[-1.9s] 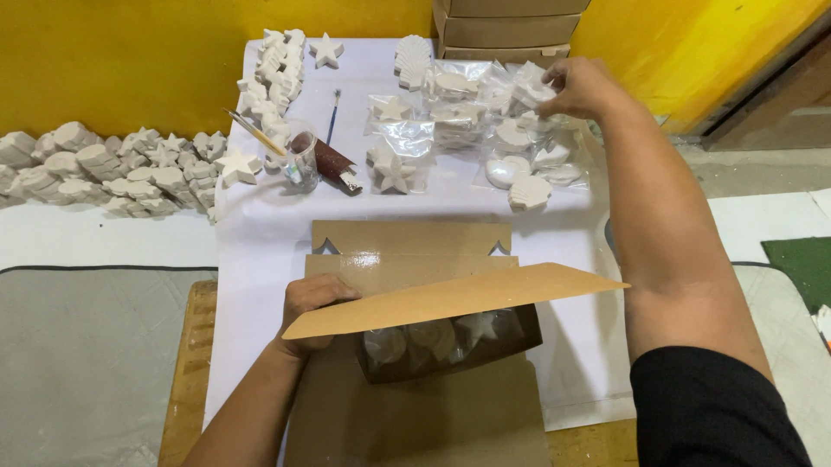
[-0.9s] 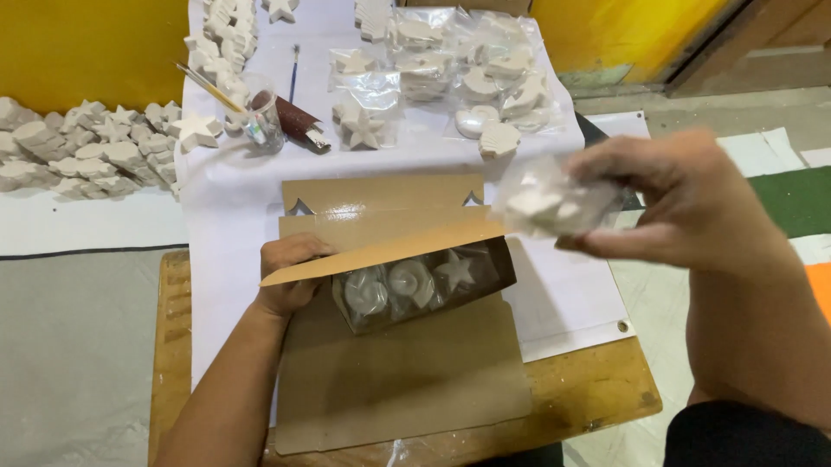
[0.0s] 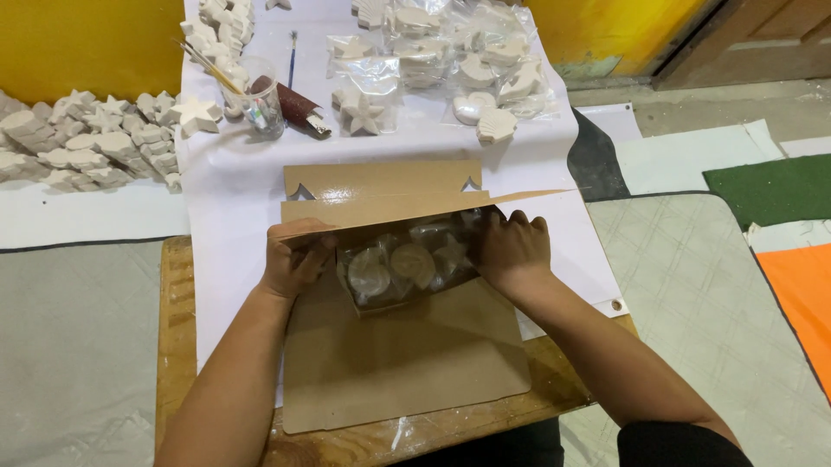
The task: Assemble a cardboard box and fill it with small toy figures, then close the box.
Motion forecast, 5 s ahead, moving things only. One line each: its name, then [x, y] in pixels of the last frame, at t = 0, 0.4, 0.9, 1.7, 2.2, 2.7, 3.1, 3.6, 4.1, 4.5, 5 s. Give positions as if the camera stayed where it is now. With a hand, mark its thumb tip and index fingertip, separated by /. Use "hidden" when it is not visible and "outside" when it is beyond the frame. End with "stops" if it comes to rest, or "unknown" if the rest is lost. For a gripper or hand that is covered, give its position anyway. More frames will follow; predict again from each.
clear plastic cup of brushes and paints: [257, 102] [257, 102] [257, 102] [257, 102] [257, 102] [253, 108] [305, 198] [313, 206] [308, 189] [296, 187] [290, 187]
wooden-handled paintbrush: [218, 74] [218, 74] [218, 74] [218, 74] [218, 74] [210, 81] [276, 183] [280, 176] [326, 137] [570, 319] [481, 265]
left hand: [335, 232]/[333, 251] [335, 235]/[334, 249] [329, 233]/[321, 252] [315, 235]/[334, 238] [280, 212]/[306, 209] [273, 199]/[268, 184] [340, 224]/[310, 188] [347, 223]/[321, 202] [338, 214]/[317, 187] [328, 209]/[312, 184] [325, 207]/[301, 179]
right hand: [480, 252]/[494, 226] [502, 250]/[512, 243] [487, 233]/[491, 222] [502, 249]/[507, 253] [331, 127]/[313, 120] [265, 108]/[267, 105] [330, 190]/[324, 195] [294, 175]/[284, 171] [328, 99]/[343, 123] [623, 296]/[609, 287] [477, 263]/[479, 261]

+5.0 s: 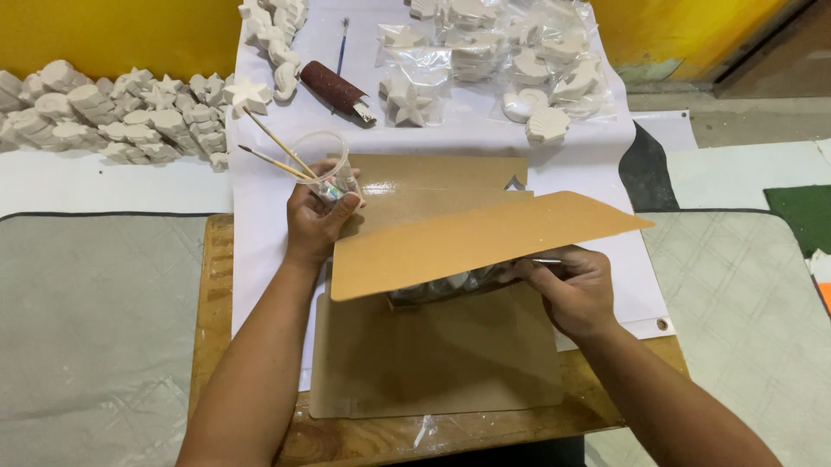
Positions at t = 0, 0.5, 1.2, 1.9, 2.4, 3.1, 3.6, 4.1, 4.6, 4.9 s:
brown cardboard box with hinged lid: [467, 259] [451, 253] [452, 266] stops
clear plastic cup of brushes and paints: [327, 171] [327, 169] [351, 183] [353, 196] stops
left hand: [359, 194]/[338, 164] [360, 197]/[336, 163] [376, 209]/[352, 176] [381, 212]/[358, 172] [379, 205]/[351, 171] [368, 193]/[339, 178] [371, 194]/[344, 178] [373, 202]/[340, 175] [371, 200]/[346, 174] [373, 204]/[353, 177]
right hand: [508, 262]/[510, 260] [500, 229]/[496, 226] [450, 242]/[438, 247] [366, 188]/[367, 183] [366, 183]/[370, 176] [357, 190]/[355, 186] [358, 189]/[357, 183] [366, 182]/[344, 181] [370, 182]/[368, 183] [369, 194]/[364, 190]

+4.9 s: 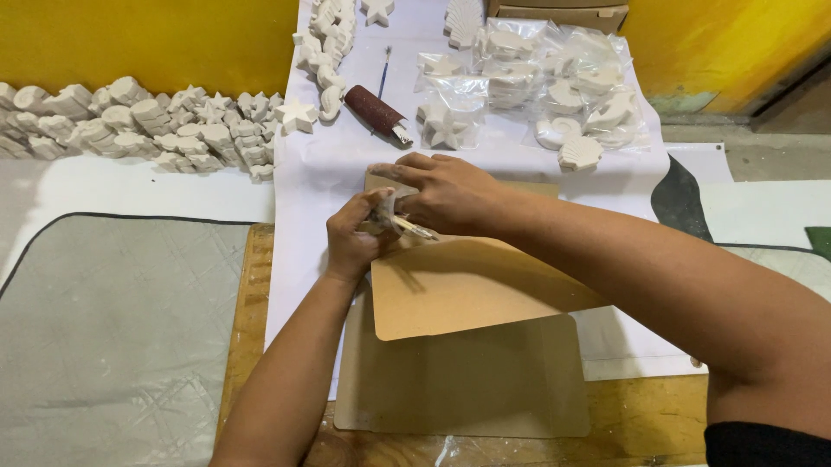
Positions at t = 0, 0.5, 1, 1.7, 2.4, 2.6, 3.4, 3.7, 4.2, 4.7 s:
brown cardboard box with hinged lid: [483, 285] [483, 285] [483, 285] [483, 285] [483, 285] [483, 285] [492, 250] [491, 251] [490, 252] [482, 247]
clear plastic cup of brushes and paints: [386, 213] [384, 216] [383, 217] [372, 201] [340, 110] [357, 123] [355, 100] stops
left hand: [407, 221]/[390, 195] [403, 222]/[384, 196] [408, 226]/[389, 201] [400, 221]/[369, 190] [380, 230]/[398, 218] [347, 276]/[404, 219] [409, 218]/[410, 223] [415, 212]/[412, 229] [411, 209]/[408, 227] [396, 211]/[397, 227]
right hand: [405, 212]/[400, 207] [393, 223]/[395, 217] [400, 226]/[396, 221] [386, 223]/[394, 193] [369, 106]/[368, 114] [362, 110]/[376, 123] [492, 147]/[439, 152] [533, 281]/[520, 260] [481, 238]/[474, 230] [547, 235]/[537, 240]

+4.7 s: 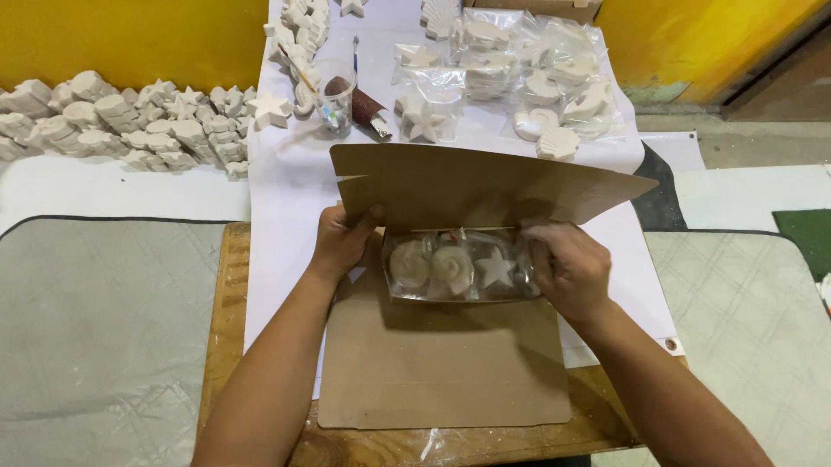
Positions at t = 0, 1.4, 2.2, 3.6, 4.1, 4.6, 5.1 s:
brown cardboard box with hinged lid: [467, 244] [457, 236] [448, 226] [455, 229] stops
left hand: [380, 210]/[381, 226] [358, 183]/[344, 185] [348, 177]/[357, 177] [364, 173]/[379, 206] [370, 167]/[389, 159] [397, 171]/[390, 164] [385, 172]/[384, 170]
right hand: [531, 231]/[521, 236] [368, 157]/[367, 111] [395, 149]/[392, 152] [428, 126]/[435, 105] [427, 125]/[440, 113] [419, 138]/[431, 122] [415, 144]/[424, 134]

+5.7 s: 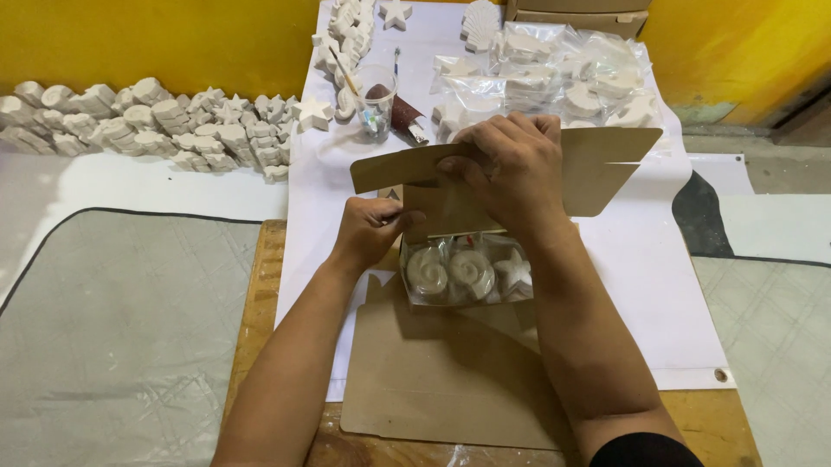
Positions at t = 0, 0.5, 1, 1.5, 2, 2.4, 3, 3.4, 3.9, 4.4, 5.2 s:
brown cardboard box with hinged lid: [484, 244] [483, 245] [489, 244] [483, 247] [480, 250] [485, 251] [482, 261] stops
left hand: [412, 215]/[413, 216] [412, 223]/[409, 226] [431, 208]/[427, 216] [435, 226]/[430, 232] [448, 230]/[445, 244] [443, 221]/[445, 211] [444, 230]/[444, 225] [437, 213]/[432, 233] [439, 238]/[434, 243] [423, 220]/[411, 231] [404, 202]/[394, 230]
right hand: [444, 151]/[455, 146] [503, 128]/[517, 110] [579, 195]/[626, 165] [578, 199]/[587, 218] [569, 202]/[575, 224] [596, 198]/[567, 213] [581, 193]/[572, 208] [559, 223]/[562, 229] [550, 239]/[553, 232] [554, 222]/[554, 221] [574, 204]/[576, 203]

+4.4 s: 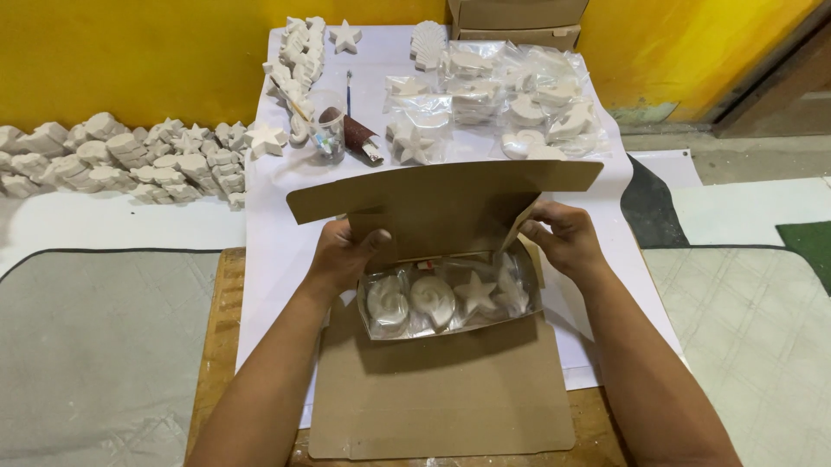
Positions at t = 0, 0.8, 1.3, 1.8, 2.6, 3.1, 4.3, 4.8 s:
left hand: [389, 231]/[379, 243] [367, 215]/[361, 242] [348, 202]/[336, 190] [349, 202]/[342, 203] [331, 219]/[351, 193] [348, 206]/[347, 221] [371, 220]/[378, 210] [363, 209]/[368, 206]
right hand: [513, 222]/[513, 221] [529, 203]/[532, 202] [558, 185]/[655, 137] [530, 185]/[511, 161] [565, 205]/[518, 176] [534, 194]/[528, 195] [523, 209]/[517, 205] [516, 206]/[499, 196]

